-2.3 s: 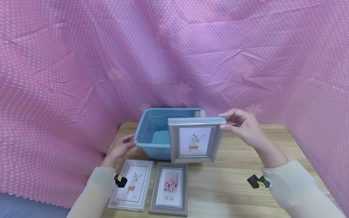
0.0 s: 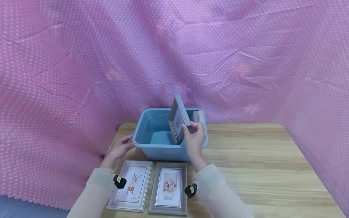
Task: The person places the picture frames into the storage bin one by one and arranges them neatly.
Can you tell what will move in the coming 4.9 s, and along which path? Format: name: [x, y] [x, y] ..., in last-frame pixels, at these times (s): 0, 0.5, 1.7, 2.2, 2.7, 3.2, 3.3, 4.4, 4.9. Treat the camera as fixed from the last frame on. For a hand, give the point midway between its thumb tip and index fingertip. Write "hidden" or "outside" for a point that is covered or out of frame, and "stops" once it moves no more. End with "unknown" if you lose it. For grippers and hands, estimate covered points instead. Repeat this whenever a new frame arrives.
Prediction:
large gray picture frame with plant print: [178, 119] [181, 124] [186, 125] [189, 126] stops
right hand: [184, 124] [182, 129] [185, 134] [186, 134] [188, 134] stops

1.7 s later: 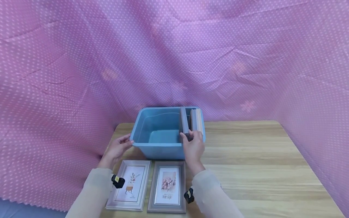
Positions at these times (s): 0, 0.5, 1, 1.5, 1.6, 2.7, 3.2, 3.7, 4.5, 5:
right hand: [182, 133] [184, 134] [185, 133] [185, 132] [185, 133] [185, 135] [187, 134] [192, 130] [204, 121] [204, 125]

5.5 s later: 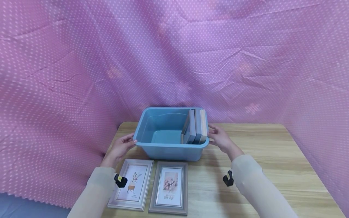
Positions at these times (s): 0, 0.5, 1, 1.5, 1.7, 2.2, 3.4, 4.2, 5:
white picture frame with plant print: [131, 183] [131, 183] [131, 183] [131, 183] [131, 183] [131, 183] [135, 186] [138, 185] [135, 181]
left hand: [134, 137] [134, 137] [134, 137] [129, 135] [126, 136] [126, 147] [141, 161] [143, 160] [141, 157]

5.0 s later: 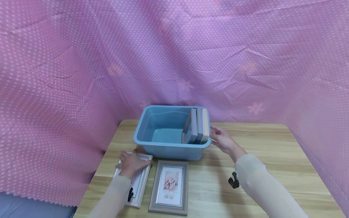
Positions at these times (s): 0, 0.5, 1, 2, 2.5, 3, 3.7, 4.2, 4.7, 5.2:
white picture frame with plant print: [135, 180] [129, 175] [123, 168] [111, 132] [113, 114] [132, 102] [162, 111] [171, 120] [176, 124] [180, 124]
left hand: [141, 155] [136, 151] [129, 149] [115, 129] [117, 113] [136, 103] [165, 112] [173, 121] [178, 127] [181, 128]

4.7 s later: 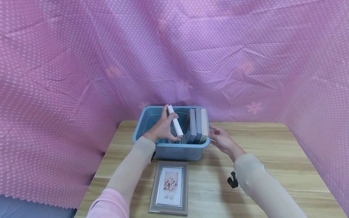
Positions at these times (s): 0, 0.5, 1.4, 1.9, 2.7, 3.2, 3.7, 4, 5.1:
white picture frame with plant print: [175, 124] [179, 125] [185, 123] [188, 123] [187, 126] stops
left hand: [177, 127] [180, 128] [186, 128] [189, 124] [188, 126] [186, 124] [179, 124] [175, 130] [171, 164]

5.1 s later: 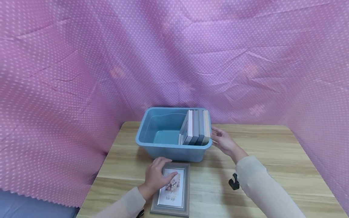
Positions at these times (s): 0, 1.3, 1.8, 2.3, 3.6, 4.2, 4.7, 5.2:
gray picture frame with pink flower print: [172, 188] [173, 188] [172, 189] [173, 188] [173, 187] [166, 179] [153, 166] [138, 148]
left hand: [172, 166] [177, 167] [177, 166] [178, 166] [180, 161] [170, 153] [154, 144] [139, 130]

